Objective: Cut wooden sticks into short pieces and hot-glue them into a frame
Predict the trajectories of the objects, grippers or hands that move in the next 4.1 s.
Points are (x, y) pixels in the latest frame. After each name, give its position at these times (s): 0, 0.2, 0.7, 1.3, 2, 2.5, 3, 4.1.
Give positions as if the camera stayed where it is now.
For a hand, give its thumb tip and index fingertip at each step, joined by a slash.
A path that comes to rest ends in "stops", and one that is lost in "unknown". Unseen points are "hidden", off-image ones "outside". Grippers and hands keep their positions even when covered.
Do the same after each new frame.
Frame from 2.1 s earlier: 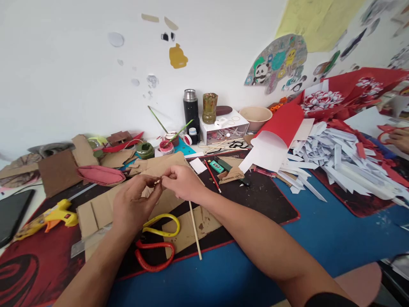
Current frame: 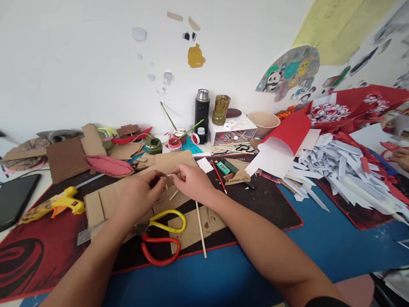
right hand: (173, 177)/(172, 176) (173, 177)/(172, 177) (172, 178)/(174, 180) (172, 179)/(175, 180) (171, 180)/(174, 180) (169, 176)/(173, 176) (164, 174)/(170, 174) (160, 178)/(171, 177)

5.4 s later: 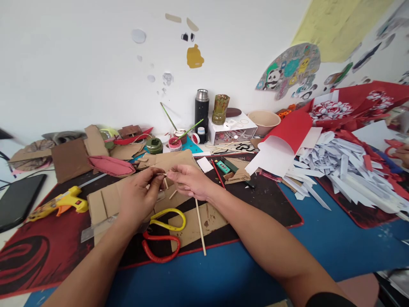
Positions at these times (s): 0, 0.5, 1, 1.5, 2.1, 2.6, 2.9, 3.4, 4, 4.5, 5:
left hand: (163, 175)/(165, 178) (162, 175)/(165, 172) (169, 174)/(170, 180) (164, 177)/(163, 182) (167, 179)/(162, 188) (168, 181)/(165, 190) (169, 180)/(169, 186) (167, 179)/(166, 183) (167, 184)/(165, 190) (169, 182)/(168, 187) (170, 177)/(169, 184)
right hand: (162, 173)/(171, 175) (164, 168)/(169, 170) (167, 171)/(169, 173) (168, 172)/(168, 174) (171, 175)/(170, 176) (170, 177)/(174, 179) (170, 178)/(174, 179) (171, 176)/(172, 176) (171, 182)/(175, 182) (170, 179)/(175, 179) (170, 176)/(175, 177)

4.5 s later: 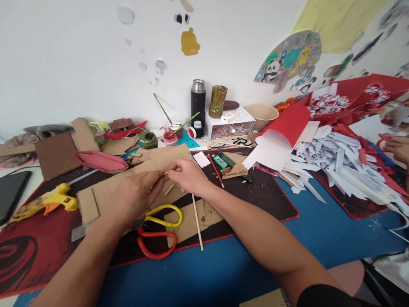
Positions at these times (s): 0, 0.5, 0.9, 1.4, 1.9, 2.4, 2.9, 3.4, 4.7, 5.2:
left hand: (163, 177)/(163, 183) (164, 173)/(164, 180) (166, 170)/(164, 178) (161, 169)/(162, 181) (160, 170)/(156, 186) (158, 170)/(153, 183) (159, 170)/(149, 189) (164, 173)/(154, 191) stops

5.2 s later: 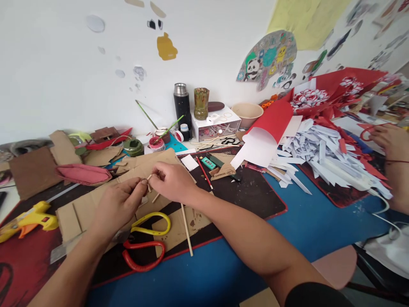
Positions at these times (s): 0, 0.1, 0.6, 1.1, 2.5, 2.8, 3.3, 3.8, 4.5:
left hand: (147, 182)/(141, 199) (148, 180)/(141, 198) (136, 174)/(133, 200) (143, 174)/(145, 191) (148, 183)/(146, 191) (150, 184)/(146, 196) (147, 182)/(147, 190) (146, 184)/(143, 194) (142, 178)/(141, 194)
right hand: (152, 177)/(156, 180) (151, 178)/(155, 180) (165, 163)/(168, 166) (173, 149)/(177, 158) (153, 177)/(154, 180) (154, 180)/(157, 181) (153, 175)/(156, 177) (153, 180)/(157, 182) (159, 168)/(161, 170)

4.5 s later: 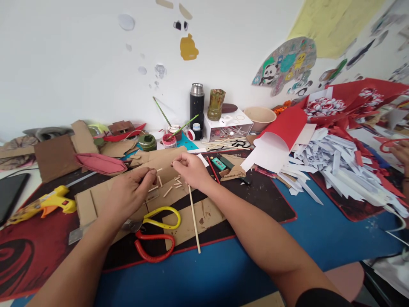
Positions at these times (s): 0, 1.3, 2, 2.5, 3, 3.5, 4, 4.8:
small wooden stick frame: (158, 172) (163, 186) (155, 184) (162, 183) (164, 186) (164, 180) (163, 175) (160, 176)
tiny wooden stick piece: (177, 178) (177, 178) (177, 178) (177, 178) (177, 178) hidden hidden (162, 172)
left hand: (157, 172)/(154, 187) (165, 193)/(163, 192) (151, 169)/(149, 170) (159, 183)/(161, 185) (162, 186)/(162, 189) (161, 180)/(160, 183) (162, 177)/(161, 178) (169, 175)/(165, 178)
right hand: (172, 164)/(173, 166) (167, 168)/(170, 174) (161, 171)/(168, 180) (164, 167)/(167, 170) (171, 173)/(174, 176) (176, 184)/(177, 184) (176, 182)/(178, 183) (162, 173)/(166, 176)

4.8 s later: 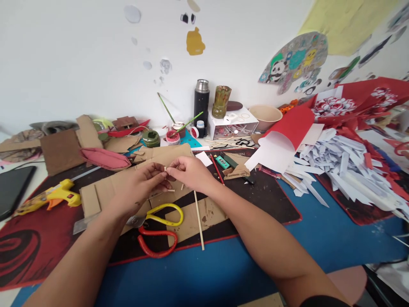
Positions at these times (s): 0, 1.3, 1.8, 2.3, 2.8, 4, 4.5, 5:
left hand: (173, 172)/(169, 174) (166, 168)/(162, 165) (169, 169)/(164, 166) (169, 169)/(165, 169) (168, 169)/(166, 169) stops

